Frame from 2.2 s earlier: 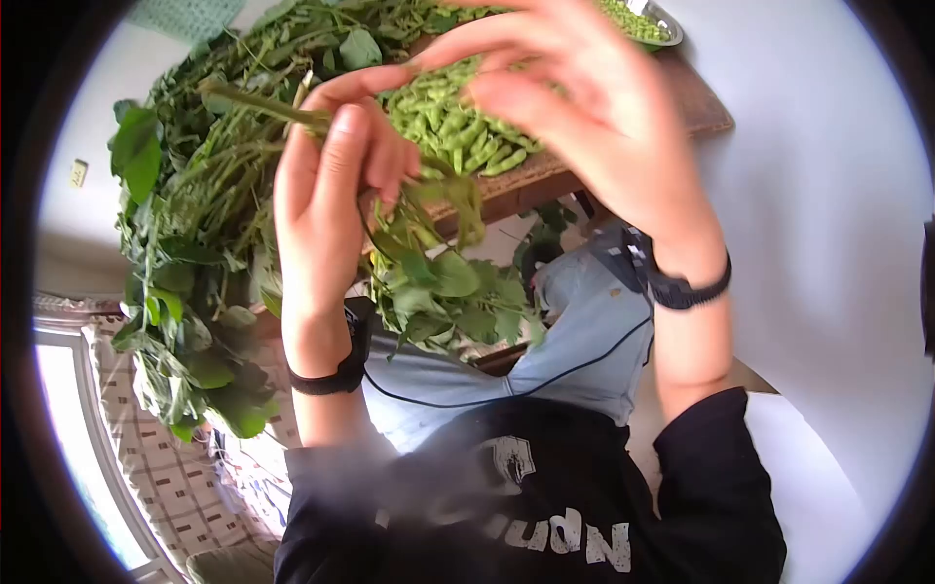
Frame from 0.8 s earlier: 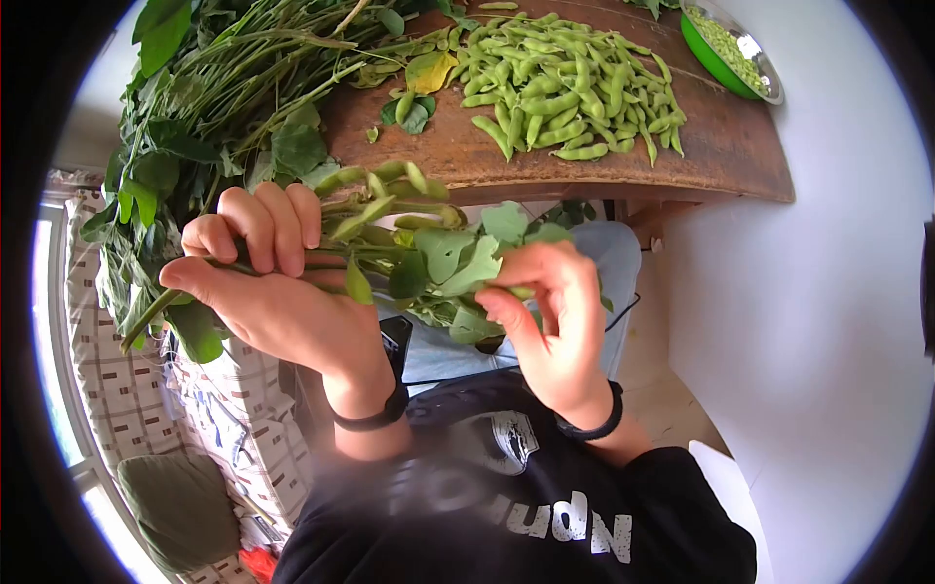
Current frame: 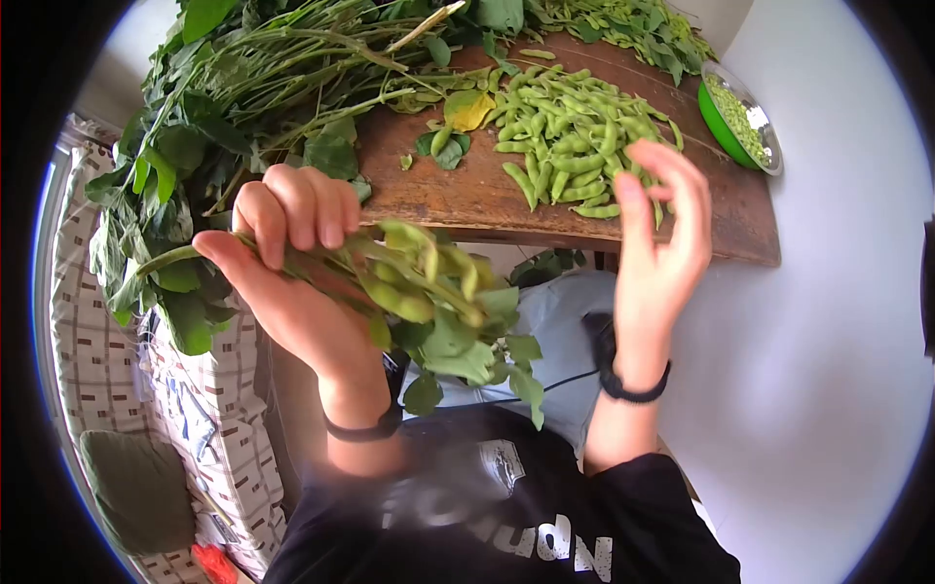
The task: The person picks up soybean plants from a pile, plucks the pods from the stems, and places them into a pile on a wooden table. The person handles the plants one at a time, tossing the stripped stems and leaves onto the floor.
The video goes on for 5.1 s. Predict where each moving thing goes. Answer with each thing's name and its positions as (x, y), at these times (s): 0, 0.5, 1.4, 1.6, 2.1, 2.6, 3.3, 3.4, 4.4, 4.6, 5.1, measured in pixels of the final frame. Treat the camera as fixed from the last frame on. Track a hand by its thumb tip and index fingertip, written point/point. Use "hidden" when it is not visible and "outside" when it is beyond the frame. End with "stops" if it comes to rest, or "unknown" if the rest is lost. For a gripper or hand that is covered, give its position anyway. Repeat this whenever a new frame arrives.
leafy soybean plant with cut stem: (397, 285) (437, 302) (401, 300) (414, 292) (427, 288) (403, 285) (400, 323) (400, 322) (429, 283) (420, 301) (401, 321)
small handful of green soybean pods: hidden hidden hidden hidden hidden (706, 384) hidden hidden (532, 348) (549, 334) (561, 325)
left hand: (179, 252)/(277, 253) (291, 187)/(367, 252) (208, 206)/(298, 227) (248, 195)/(336, 226) (269, 188)/(349, 243) (208, 176)/(279, 212) (202, 212)/(268, 271) (207, 208)/(272, 268) (246, 143)/(305, 191) (231, 163)/(282, 219) (219, 188)/(270, 242)
right hand: (628, 174)/(640, 160) (464, 323)/(474, 303) (483, 313)/(500, 269) (436, 314)/(437, 279) (439, 328)/(437, 312) (631, 357)/(660, 327) (439, 319)/(449, 294) (437, 313)/(444, 289) (530, 358)/(533, 342) (539, 347)/(528, 329) (429, 355)/(431, 338)

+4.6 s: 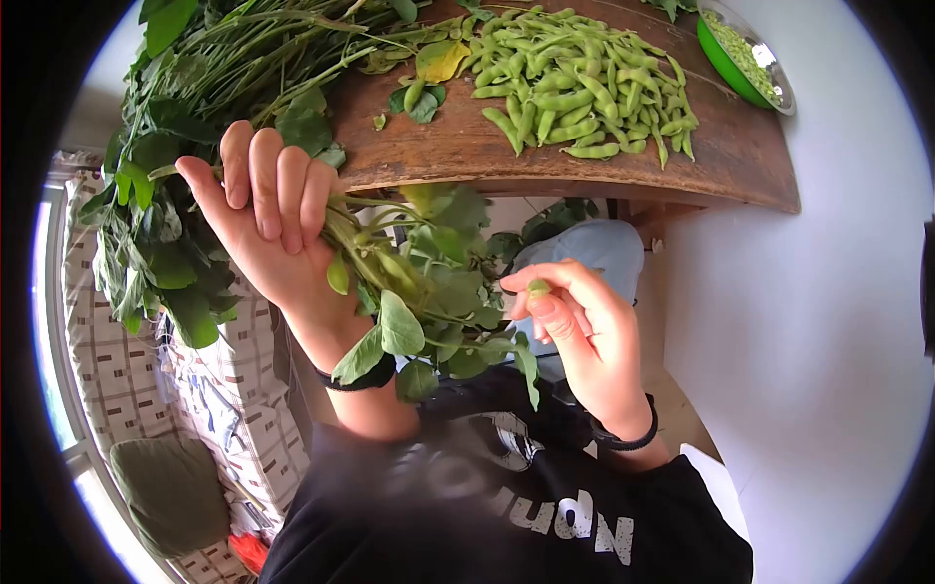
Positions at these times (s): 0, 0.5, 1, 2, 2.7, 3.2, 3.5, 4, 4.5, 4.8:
leafy soybean plant with cut stem: (387, 263) (363, 286) (336, 275) (338, 301) (372, 260) (389, 282) (354, 299) (353, 299) (385, 294) (394, 302)
small handful of green soybean pods: (538, 289) (549, 277) (562, 265) hidden (638, 287) (726, 69) hidden hidden hidden hidden
left hand: (181, 157)/(232, 199) (171, 183)/(221, 225) (131, 188)/(167, 221) (141, 218)/(180, 265) (167, 187)/(211, 222) (159, 197)/(202, 238) (135, 238)/(190, 278) (148, 224)/(198, 273) (150, 228)/(226, 274) (151, 243)/(231, 293)
right hand: (527, 303)/(514, 284) (399, 321)/(406, 302) (543, 266)/(555, 249) (429, 331)/(444, 319) (695, 262)/(624, 235) (781, 86)/(710, 42) (482, 244)/(473, 214) (378, 310)/(388, 282) (409, 289)/(420, 262) (414, 322)/(415, 291)

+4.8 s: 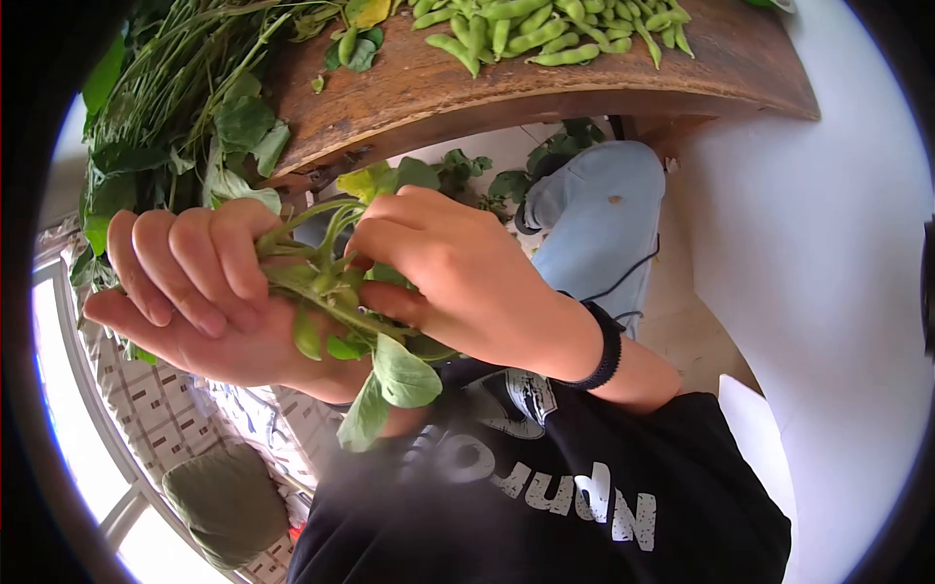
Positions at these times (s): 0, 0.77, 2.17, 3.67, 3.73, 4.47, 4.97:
leafy soybean plant with cut stem: (333, 280) (325, 298) (311, 239) (272, 181) (284, 182) (276, 286) (303, 273)
left hand: (86, 300)/(157, 321) (101, 248)/(148, 288) (71, 285)/(146, 215) (145, 209)/(162, 183) (160, 196)/(174, 167) (153, 304)/(237, 233) (116, 293)/(204, 302)
right hand: (378, 294)/(367, 259) (382, 247)/(371, 227) (423, 521)/(380, 524) (347, 212)/(296, 126) (339, 177)/(283, 96) (439, 201)/(447, 100) (394, 268)/(346, 242)

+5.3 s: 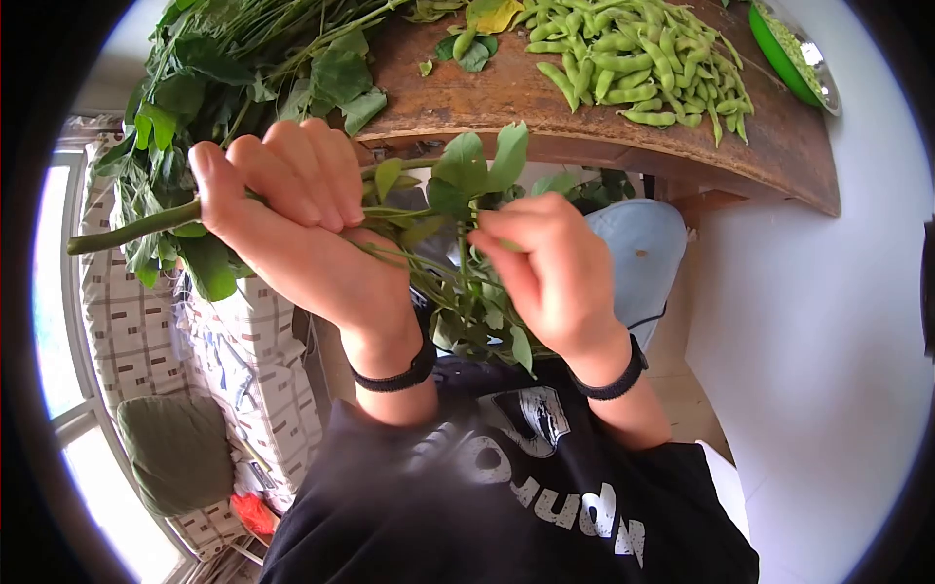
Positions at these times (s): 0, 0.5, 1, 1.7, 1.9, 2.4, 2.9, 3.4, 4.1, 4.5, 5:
leafy soybean plant with cut stem: (416, 234) (409, 220) (413, 213) (438, 225) (433, 227) (445, 218) (425, 230) (409, 198) (447, 199) (405, 186) (378, 295)
green soybean pod: hidden hidden hidden hidden hidden hidden (429, 228) (584, 232) (820, 23) hidden hidden
left hand: (206, 152)/(284, 225) (203, 98)/(287, 144) (192, 125)/(301, 184) (178, 136)/(304, 200) (161, 150)/(289, 216) (179, 178)/(336, 206) (222, 132)/(341, 202) (181, 94)/(247, 136) (178, 130)/(244, 153) (138, 186)/(190, 180) (111, 199)/(155, 241)
right hand: (481, 242)/(484, 220) (495, 282)/(513, 267) (450, 302)/(465, 279) (654, 179)/(626, 170) (610, 198)/(602, 194) (511, 221)/(525, 164) (464, 251)/(476, 228) (598, 271)/(571, 270) (823, 21)/(805, 13) (637, 127)/(664, 65) (551, 296)/(542, 247)

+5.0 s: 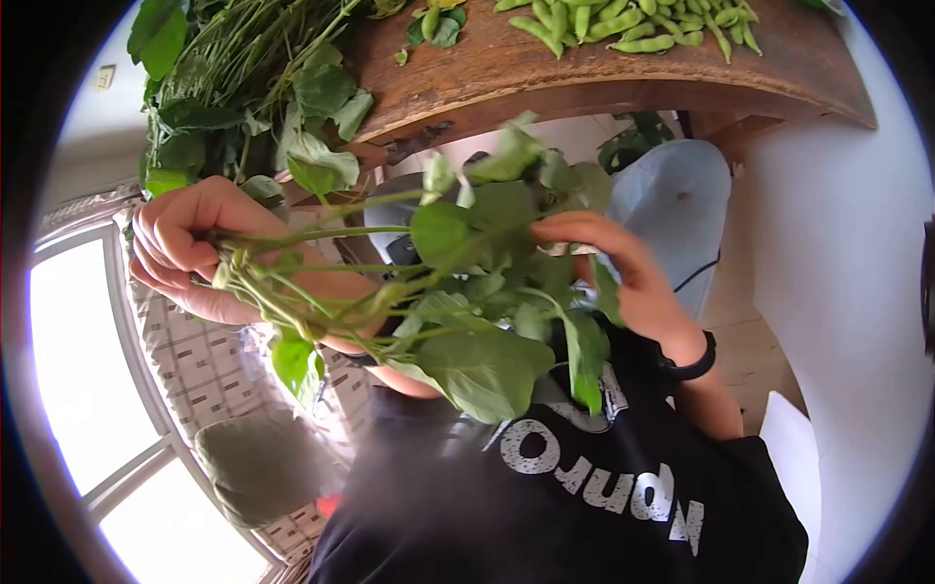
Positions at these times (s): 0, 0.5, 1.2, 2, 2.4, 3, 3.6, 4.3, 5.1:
leafy soybean plant with cut stem: (409, 285) (403, 340) hidden (167, 157) stops
left hand: (130, 262)/(176, 284) (108, 311)/(160, 326) unknown
right hand: (580, 256)/(559, 205) (621, 215)/(613, 175) (649, 180)/(635, 173) unknown

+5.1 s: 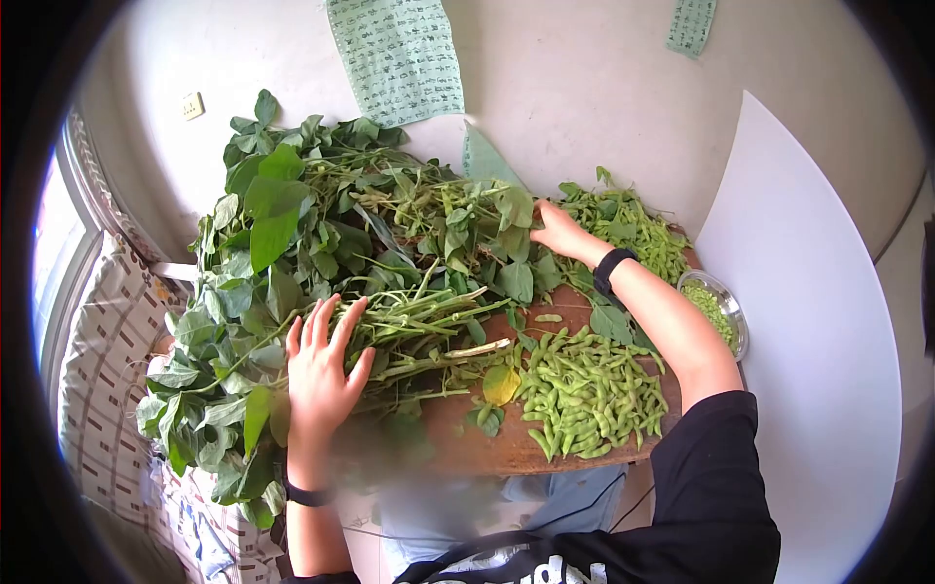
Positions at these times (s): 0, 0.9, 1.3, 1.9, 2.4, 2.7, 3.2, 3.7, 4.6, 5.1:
long soybean plant with roots: (467, 207) (412, 119) (486, 103) (738, 99) (797, 433) outside (690, 583) (563, 529) (575, 560) (573, 576)
right hand: (529, 226)/(526, 211) (539, 29)/(529, 25) (637, 6)/(634, 4) unknown

